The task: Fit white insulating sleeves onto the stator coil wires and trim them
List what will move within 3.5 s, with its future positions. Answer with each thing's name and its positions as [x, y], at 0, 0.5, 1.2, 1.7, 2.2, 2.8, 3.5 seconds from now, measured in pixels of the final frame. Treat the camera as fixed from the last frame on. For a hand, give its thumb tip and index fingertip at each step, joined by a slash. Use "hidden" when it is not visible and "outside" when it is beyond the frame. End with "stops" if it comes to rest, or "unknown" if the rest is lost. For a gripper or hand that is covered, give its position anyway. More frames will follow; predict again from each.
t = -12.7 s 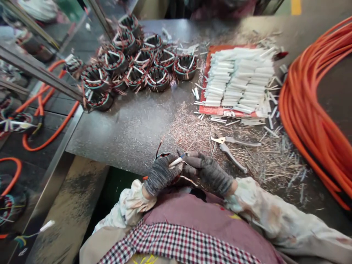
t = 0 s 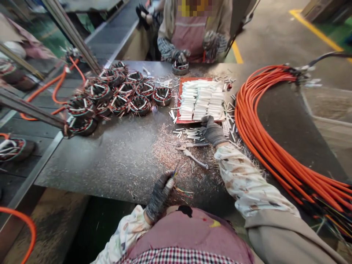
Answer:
wound stator coil with lead wires: [172, 194] [172, 195] [173, 197] [173, 198] [171, 199] [170, 203] [171, 203]
small bunch of white insulating sleeves: hidden hidden hidden hidden [189, 151] [189, 158] [183, 164]
left hand: [173, 179]/[175, 175] [175, 180]/[177, 177] [177, 183]/[179, 179] [177, 184]/[180, 179] [176, 182]/[175, 184] stops

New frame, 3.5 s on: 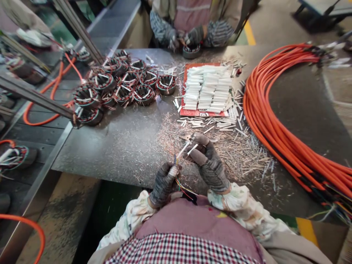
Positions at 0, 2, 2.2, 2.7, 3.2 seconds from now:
left hand: [181, 166]/[178, 170] [177, 166]/[174, 160] [181, 168]/[179, 162] [175, 161]/[180, 168] unknown
right hand: [191, 151]/[196, 138] [191, 172]/[183, 141] [197, 116]/[194, 109] [191, 110]/[189, 99] [197, 110]/[199, 99]

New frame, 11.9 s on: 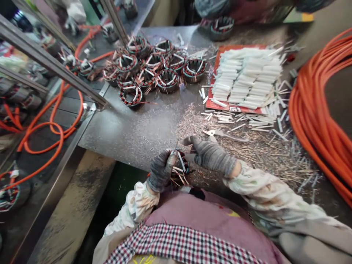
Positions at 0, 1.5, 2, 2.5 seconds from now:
left hand: [174, 154]/[177, 152] [185, 158]/[186, 154] [186, 157]/[187, 154] [175, 145]/[169, 138]

